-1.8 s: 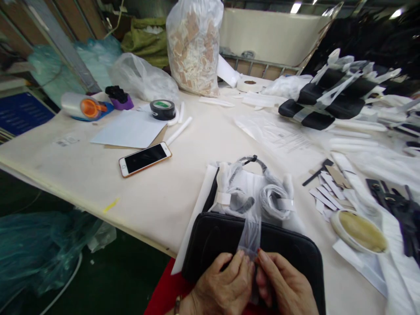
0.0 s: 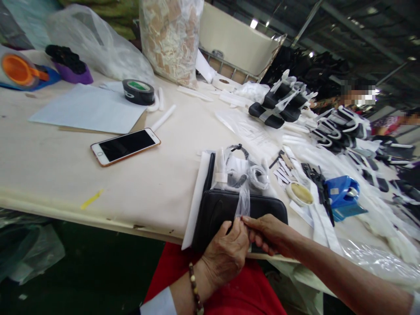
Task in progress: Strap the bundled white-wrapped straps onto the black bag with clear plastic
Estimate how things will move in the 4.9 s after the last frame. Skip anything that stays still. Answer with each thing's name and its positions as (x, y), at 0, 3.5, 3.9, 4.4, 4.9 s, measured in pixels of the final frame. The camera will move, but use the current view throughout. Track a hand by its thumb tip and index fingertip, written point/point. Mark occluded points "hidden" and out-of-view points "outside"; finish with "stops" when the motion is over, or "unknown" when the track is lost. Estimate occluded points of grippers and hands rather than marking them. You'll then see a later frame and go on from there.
clear plastic strip: (243, 206) (247, 212) (246, 216) (244, 225) (244, 221)
left hand: (244, 244)/(248, 229) (241, 246)/(244, 230) (244, 253)/(246, 232) (244, 253)/(247, 232) (244, 249)/(247, 233)
right hand: (243, 216)/(252, 239) (283, 224)/(281, 232) (248, 217)/(253, 224) (245, 213)/(243, 220) (246, 209)/(246, 217)

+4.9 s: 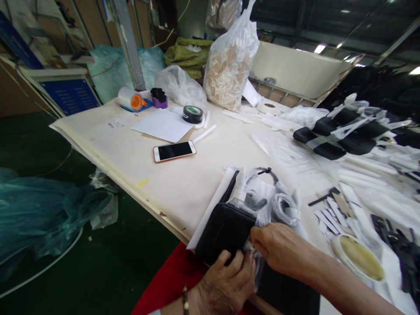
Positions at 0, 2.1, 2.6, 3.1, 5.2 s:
black bag with white-wrapped straps: (257, 245) (254, 228) (257, 221) (260, 219) (246, 216)
clear plastic strip: (253, 248) (264, 230) stops
white foam strip: (211, 207) (214, 206) (226, 196) (228, 195) (212, 202)
left hand: (248, 284)/(256, 267) (211, 209)/(216, 210) (230, 192)/(232, 192) (238, 177)/(238, 175) (216, 241)/(214, 243)

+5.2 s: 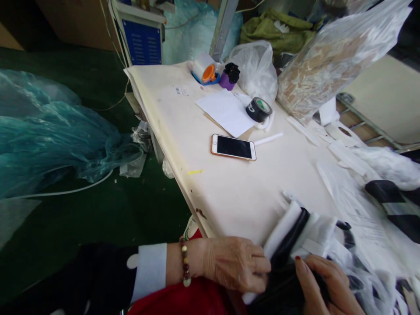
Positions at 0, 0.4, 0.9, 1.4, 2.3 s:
black bag with white-wrapped straps: (322, 289) (325, 293) (322, 314) outside (299, 288)
white foam strip: (276, 241) (282, 232) (290, 236) (311, 233) (311, 233)
left hand: (260, 286)/(253, 282) (272, 273)/(264, 275) (253, 256)/(249, 267) unknown
right hand: (296, 264)/(300, 267) (298, 264)/(300, 269) (293, 255)/(290, 262) outside outside

